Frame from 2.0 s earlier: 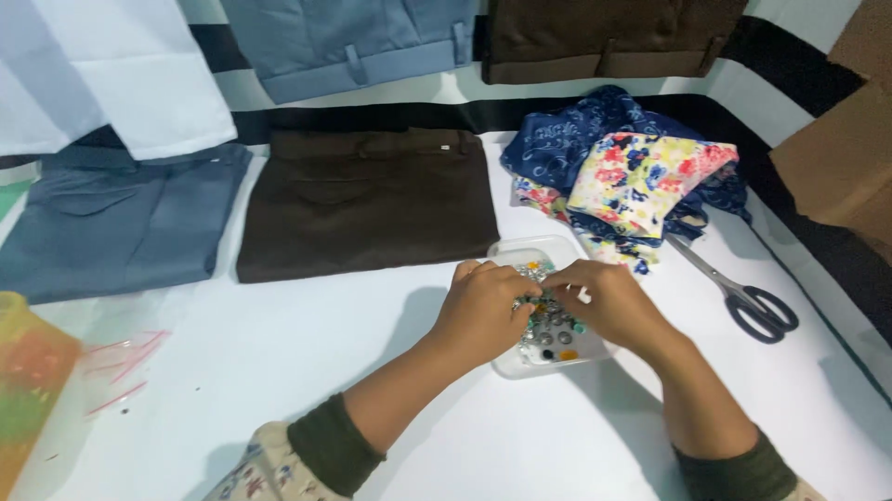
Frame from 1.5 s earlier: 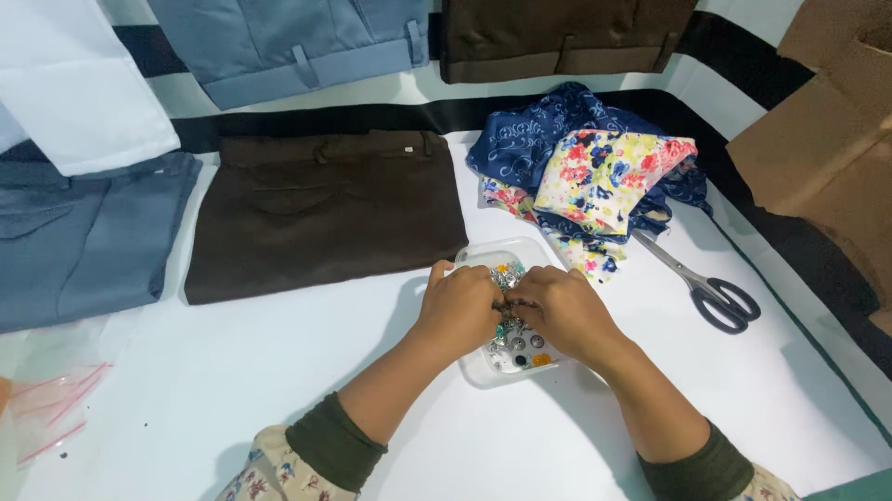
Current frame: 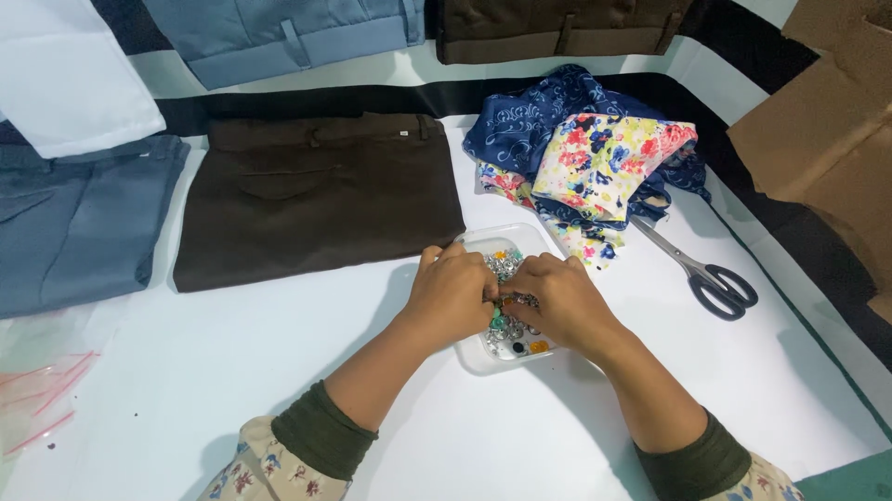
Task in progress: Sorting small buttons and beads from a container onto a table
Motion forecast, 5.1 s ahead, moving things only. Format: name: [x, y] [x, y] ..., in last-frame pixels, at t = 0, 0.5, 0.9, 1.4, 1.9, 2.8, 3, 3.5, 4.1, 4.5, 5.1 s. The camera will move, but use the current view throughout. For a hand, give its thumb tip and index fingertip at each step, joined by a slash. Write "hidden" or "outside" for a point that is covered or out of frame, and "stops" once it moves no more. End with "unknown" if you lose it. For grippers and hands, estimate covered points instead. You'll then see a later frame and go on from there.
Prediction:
left hand: [485, 304]/[491, 301] [485, 304]/[495, 300] [492, 307]/[498, 298] [488, 300]/[498, 294] [484, 296]/[496, 296] [492, 296]/[503, 278] [518, 290]/[518, 273] [501, 287]/[504, 281] [485, 270]/[491, 263] [467, 271]/[475, 261] [331, 311]/[340, 301]
right hand: [506, 308]/[505, 293] [510, 307]/[508, 302] [525, 290]/[510, 280] [514, 310]/[506, 299] [510, 308]/[507, 295] [513, 291]/[509, 284] [518, 277]/[513, 277] [524, 286]/[518, 276] [492, 291]/[487, 284] [500, 274]/[493, 260] [368, 305]/[363, 302]

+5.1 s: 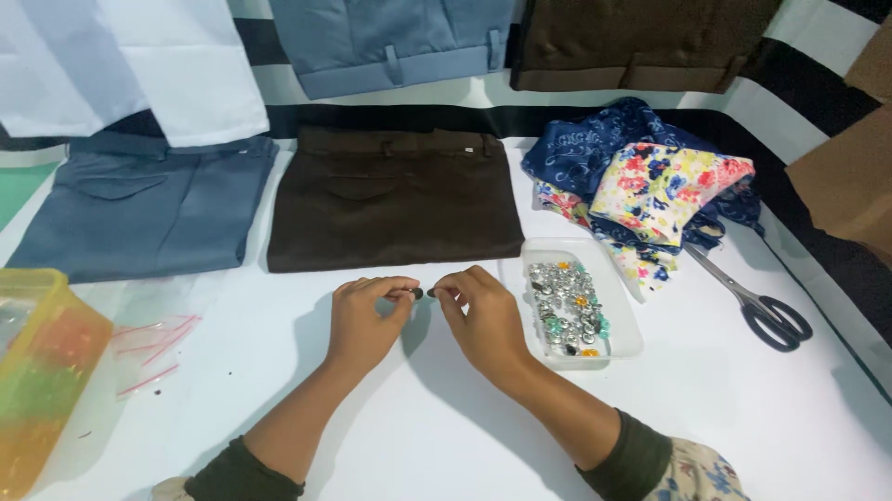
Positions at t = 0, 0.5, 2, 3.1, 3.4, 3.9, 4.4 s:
small dark metal button: [417, 294] [406, 308] hidden [409, 307] stops
dark brown round button: [432, 292] [419, 309] hidden [419, 311] stops
left hand: [407, 299]/[417, 290] [396, 310]/[405, 301] [478, 261]/[490, 249] [533, 293]/[536, 297] [537, 291]/[540, 298] [545, 302]/[546, 295] [548, 301]/[550, 302]
right hand: [443, 295]/[440, 291] [429, 307]/[429, 307] [566, 275]/[553, 268] [562, 298]/[553, 286] [562, 291]/[554, 286] [568, 284]/[560, 280] [570, 281]/[565, 275]

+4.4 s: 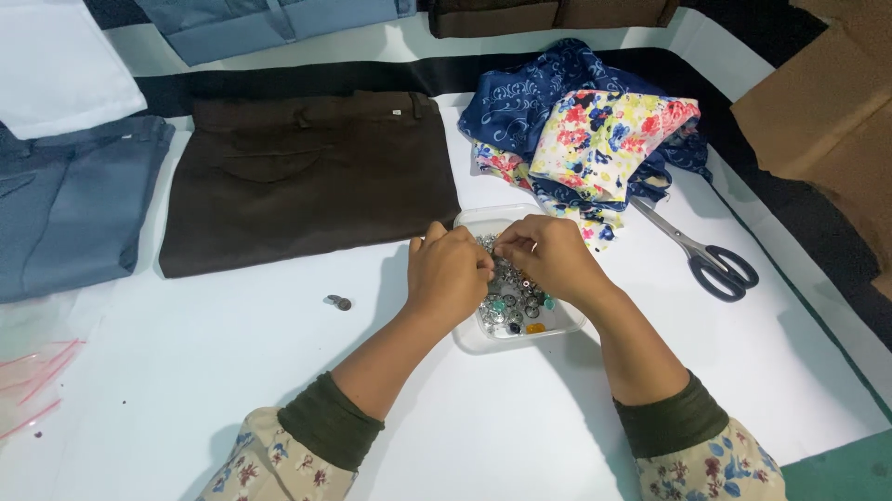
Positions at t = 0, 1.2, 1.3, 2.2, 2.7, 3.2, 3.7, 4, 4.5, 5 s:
dark brown round button: hidden [368, 311] [358, 314] [333, 302] [335, 304] [339, 305] stops
left hand: [483, 275]/[486, 275] [348, 291]/[348, 260] [327, 305]/[327, 275] [317, 318]/[325, 301] [306, 311]/[316, 306] [389, 299]/[399, 293] [475, 293]/[477, 287] [471, 288]/[476, 284] [480, 282]/[489, 283] [499, 256]/[499, 245]
right hand: [503, 251]/[499, 245] [382, 307]/[376, 306] [372, 310]/[371, 308] [344, 310]/[347, 304] [349, 314]/[344, 301] [517, 268]/[512, 255] [535, 290]/[535, 273] [523, 283]/[524, 278] [521, 267]/[512, 267] [510, 248]/[503, 220]

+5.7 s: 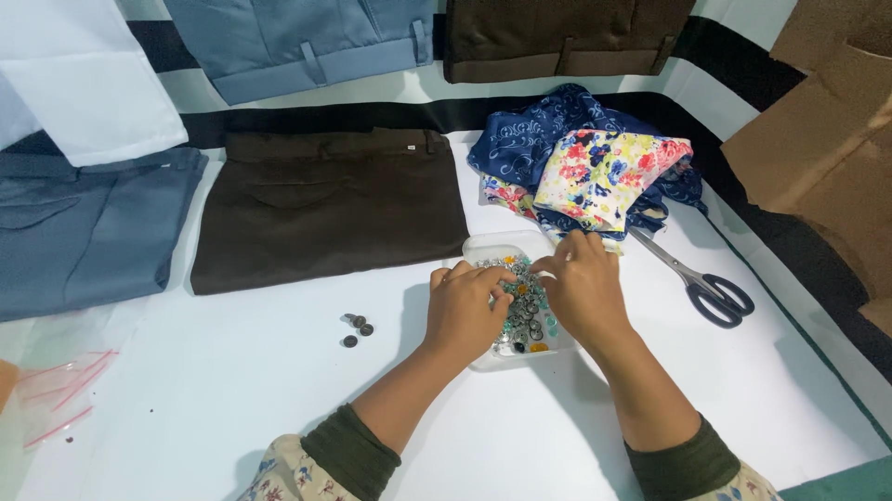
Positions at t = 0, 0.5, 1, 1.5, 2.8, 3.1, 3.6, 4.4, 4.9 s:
dark brown round button: hidden hidden hidden [480, 274] [363, 365] [362, 362] [355, 347] stops
dark brown round button: hidden hidden hidden [498, 289] [368, 365] [376, 349] [370, 348] [377, 340] [377, 340]
left hand: [504, 299]/[511, 284] [503, 299]/[510, 286] [505, 292]/[512, 287] [473, 280]/[478, 268] [360, 374]/[363, 368] [358, 371]/[361, 353] [351, 364]/[349, 347] [501, 346]/[509, 336] [516, 331]/[513, 332]
right hand: [547, 280]/[539, 273] [539, 303]/[533, 297] [530, 303]/[529, 295] [511, 285]/[497, 291] [369, 374]/[366, 361] [382, 350]/[379, 349] [382, 354]/[377, 342] [535, 319]/[530, 301] [555, 325]/[550, 320]

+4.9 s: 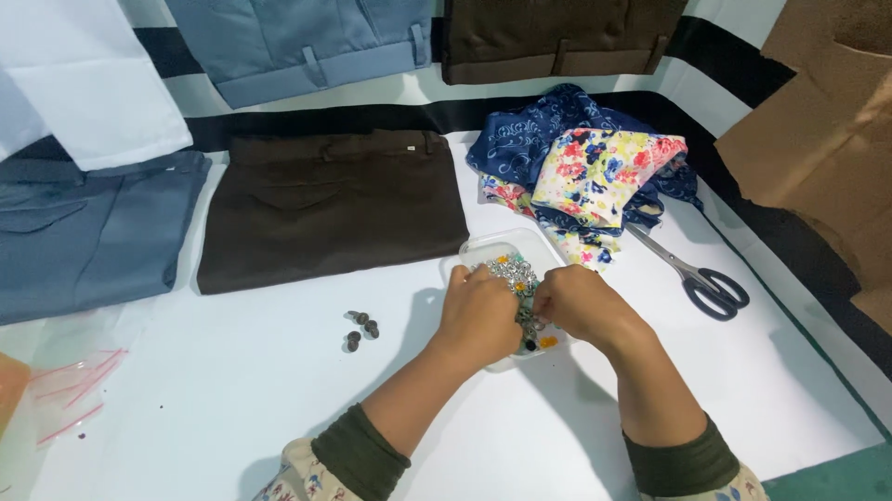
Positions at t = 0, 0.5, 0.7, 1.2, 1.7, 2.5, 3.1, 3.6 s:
dark brown round button: hidden hidden hidden hidden hidden [424, 324] [371, 364] [367, 356]
dark brown round button: hidden hidden hidden hidden hidden [440, 323] [379, 363] [373, 356]
left hand: [507, 322]/[505, 323] [510, 319]/[514, 307] [513, 320]/[520, 299] [514, 305]/[517, 303] [513, 300]/[519, 296] [416, 333]/[420, 323] [373, 371]/[372, 359] [361, 363]/[368, 352]
right hand: [545, 316]/[541, 311] [535, 315]/[533, 309] [534, 306]/[531, 301] [546, 307]/[546, 300] [549, 297]/[546, 295] [449, 316]/[440, 321] [377, 358]/[379, 365] [376, 356]/[371, 357]

